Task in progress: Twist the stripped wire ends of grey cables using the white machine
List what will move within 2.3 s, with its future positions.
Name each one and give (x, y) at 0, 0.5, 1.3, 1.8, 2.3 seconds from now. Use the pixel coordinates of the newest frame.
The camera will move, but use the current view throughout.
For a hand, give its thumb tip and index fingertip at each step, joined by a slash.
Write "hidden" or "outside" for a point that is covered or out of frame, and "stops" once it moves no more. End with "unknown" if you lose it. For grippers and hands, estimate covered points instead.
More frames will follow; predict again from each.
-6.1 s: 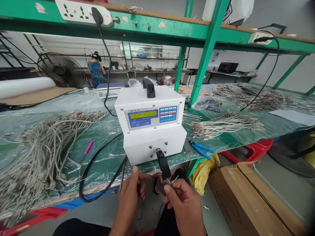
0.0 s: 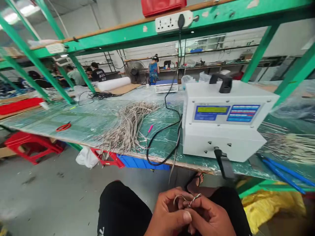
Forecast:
grey cable with stripped wire ends: (189, 204) (211, 231) (238, 191) (228, 184) (224, 183)
left hand: (192, 218)/(194, 202) (196, 208)/(198, 223) (232, 152)/(213, 160) (229, 153)/(216, 160) (198, 157)/(209, 177)

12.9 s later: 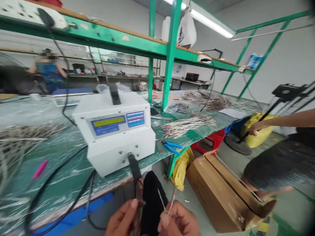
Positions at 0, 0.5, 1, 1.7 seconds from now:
grey cable with stripped wire ends: hidden (156, 219) (146, 201) (141, 187)

